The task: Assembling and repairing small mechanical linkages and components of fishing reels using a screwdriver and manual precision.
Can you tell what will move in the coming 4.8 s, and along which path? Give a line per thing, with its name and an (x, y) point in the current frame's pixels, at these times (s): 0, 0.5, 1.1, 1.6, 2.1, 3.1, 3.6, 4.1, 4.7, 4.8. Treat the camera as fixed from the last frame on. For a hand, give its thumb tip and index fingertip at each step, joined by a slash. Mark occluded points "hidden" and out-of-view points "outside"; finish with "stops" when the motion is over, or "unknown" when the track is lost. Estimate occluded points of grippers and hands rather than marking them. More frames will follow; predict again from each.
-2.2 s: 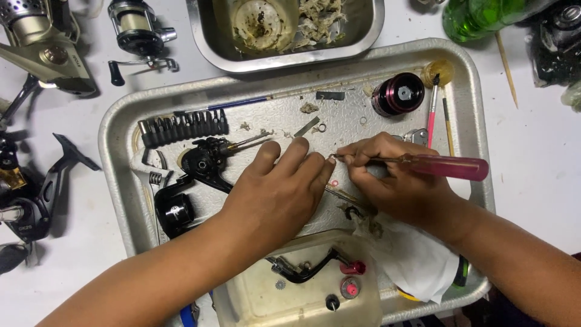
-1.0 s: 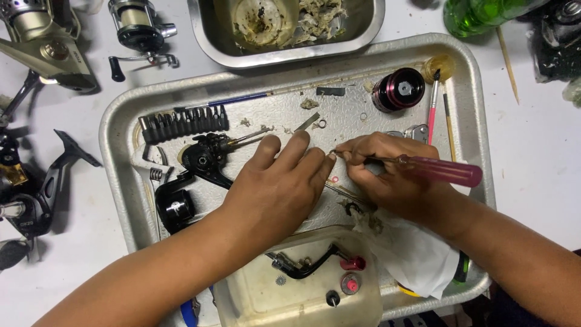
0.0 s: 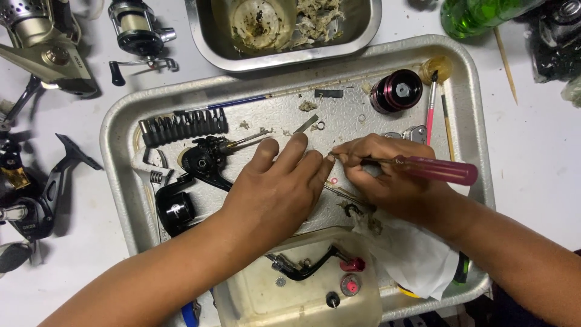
red-handled screwdriver: (410, 164) (411, 163) (410, 162) (411, 162) (410, 164) (407, 153) (404, 150) (407, 152) (435, 109) (394, 96)
left hand: (320, 172)/(326, 156) (318, 171)/(326, 156) (317, 173)/(320, 162) (312, 174)/(321, 161) (315, 172)/(326, 155) (307, 175)/(329, 159) (307, 174)/(328, 157) (308, 177)/(329, 157) (303, 177)/(326, 158) (308, 184)/(326, 161)
right hand: (349, 163)/(357, 170) (344, 165)/(356, 169) (344, 160)/(355, 164) (343, 167)/(357, 167) (345, 159)/(354, 168) (345, 157)/(350, 148) (345, 158)/(352, 147) (345, 159)/(352, 151) (393, 160)/(391, 139) (410, 172)/(407, 139)

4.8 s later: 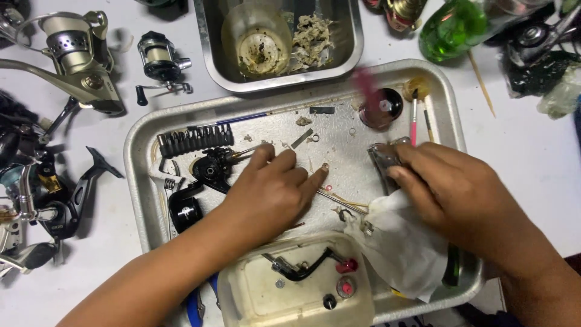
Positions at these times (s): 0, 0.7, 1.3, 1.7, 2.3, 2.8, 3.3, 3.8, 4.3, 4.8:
red-handled screwdriver: (377, 111) (350, 121) (350, 121) (350, 121) (350, 121) (350, 121) (350, 121) hidden hidden hidden
small metal bearing: (326, 165) (320, 165) hidden hidden (296, 122) (268, 82) (283, 107) (286, 110) (286, 108) (285, 102)
left hand: (306, 190)/(322, 169) (256, 144)/(265, 135) (252, 153)/(258, 142) (262, 161)/(265, 147) (301, 136)/(308, 124) (258, 87)/(263, 86) (266, 110)/(275, 110) (271, 115)/(282, 117) (273, 111)/(282, 118) (266, 107)/(276, 107)
right hand: (395, 176)/(391, 147) (348, 169)/(353, 163) (332, 163)/(329, 167) (326, 166)/(335, 168) (295, 132)/(295, 133) (309, 125)/(306, 120) (287, 115)/(287, 107) (284, 118)/(281, 112) (284, 121)/(284, 105) (293, 110)/(285, 98)

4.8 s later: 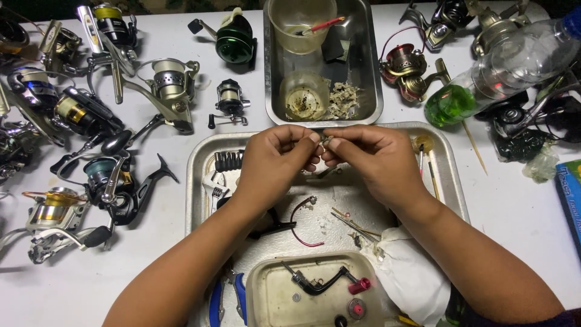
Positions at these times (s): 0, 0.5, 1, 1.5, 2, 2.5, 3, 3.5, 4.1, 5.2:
left hand: (315, 138)/(319, 140) (330, 149)/(326, 144) (325, 150)/(331, 148) (326, 146)/(326, 138) (317, 144)/(320, 131) (308, 137)/(310, 127) (311, 143)/(312, 134) (315, 144)/(315, 131) (319, 147)/(324, 129) (328, 169)/(331, 176)
right hand: (332, 144)/(326, 135) (329, 155)/(335, 146) (337, 152)/(338, 132) (339, 144)/(339, 139) (337, 151)/(342, 140) (338, 149)/(335, 139) (349, 132)/(351, 125) (351, 138)/(331, 131) (337, 145)/(333, 141) (385, 161)/(377, 158)

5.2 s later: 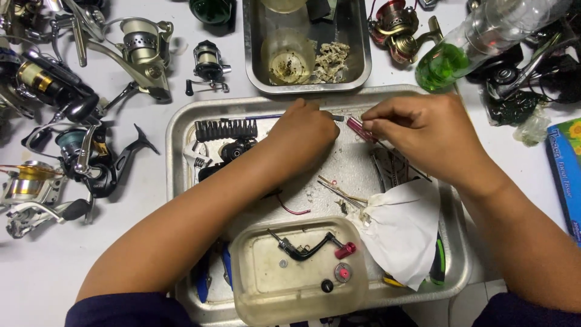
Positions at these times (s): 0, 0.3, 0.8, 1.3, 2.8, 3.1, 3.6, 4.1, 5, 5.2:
small metal bearing: hidden hidden hidden (226, 116) (270, 104) (273, 108) (267, 89) outside outside outside
clear plastic cup: (284, 3) (284, 3) (284, 3) (284, 3) (284, 3) (284, 3) (284, 3) (284, 3) outside outside
left hand: (314, 137)/(318, 144) (317, 133)/(322, 130) (259, 134)/(266, 135) (220, 117)/(233, 111) (261, 108)/(268, 96) (264, 110)/(271, 99) (260, 93)/(269, 81) outside outside outside
right hand: (370, 122)/(362, 119) (373, 124)/(369, 112) (318, 151)/(321, 149) (318, 143)/(300, 129) (308, 167)/(293, 165) (310, 157)/(296, 153) (328, 133)/(311, 123) outside outside outside

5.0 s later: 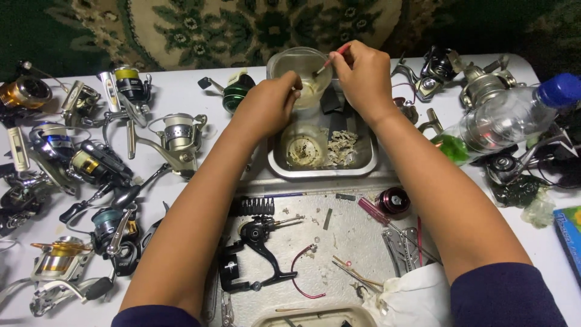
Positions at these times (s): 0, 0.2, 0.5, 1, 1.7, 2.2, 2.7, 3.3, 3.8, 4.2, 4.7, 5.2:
small metal bearing: (298, 93) (295, 95) (293, 97) (296, 101) (301, 108) (300, 124) (304, 130) stops
red-handled paintbrush: (332, 58) (333, 65) (331, 73) (336, 69) (367, 96) (356, 119) (358, 126) (356, 134) (359, 132) (371, 121) (367, 127) (333, 87)
clear plastic cup: (302, 77) (302, 78) (302, 80) (304, 86) stops
left hand: (295, 94)/(295, 90) (295, 96)/(294, 93) (292, 98)/(291, 97) (293, 99)/(288, 104) (294, 121)/(297, 106) (297, 132)/(300, 119) (301, 136)/(303, 126) (300, 132)/(308, 130) (303, 137)/(307, 120) (306, 138)/(309, 123) (308, 140)/(307, 124) (305, 141)/(301, 133)
right hand: (331, 53)/(332, 64) (336, 62)/(334, 61) (336, 76)/(328, 73) (338, 65)/(343, 67) (370, 103)/(388, 89) (356, 122)/(372, 114) (357, 128)/(373, 123) (350, 139)/(365, 134) (356, 135)/(370, 127) (368, 125)/(384, 118) (367, 129)/(384, 122) (332, 89)/(334, 83)

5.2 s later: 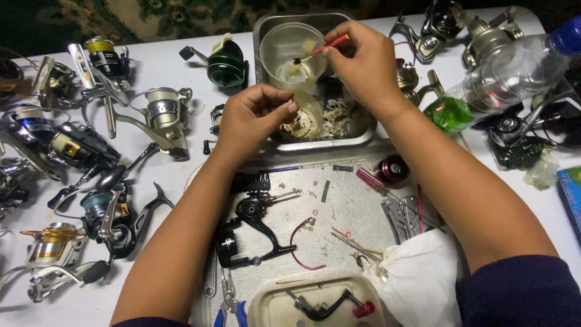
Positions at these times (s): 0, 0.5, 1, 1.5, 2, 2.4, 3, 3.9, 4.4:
small metal bearing: (295, 100) (295, 102) (297, 103) (295, 105) (295, 105) (294, 104) (292, 100) (301, 104) (307, 112)
red-handled paintbrush: (324, 48) (306, 75) stops
left hand: (296, 109)/(292, 101) (296, 109)/(295, 99) (298, 111)/(296, 100) (297, 110)/(294, 101) (298, 111)/(296, 100) (298, 113)/(296, 99) (292, 107)/(290, 91) (301, 112)/(301, 97) (308, 120)/(308, 106)
right hand: (323, 50)/(325, 44) (362, 57)/(356, 53) unknown

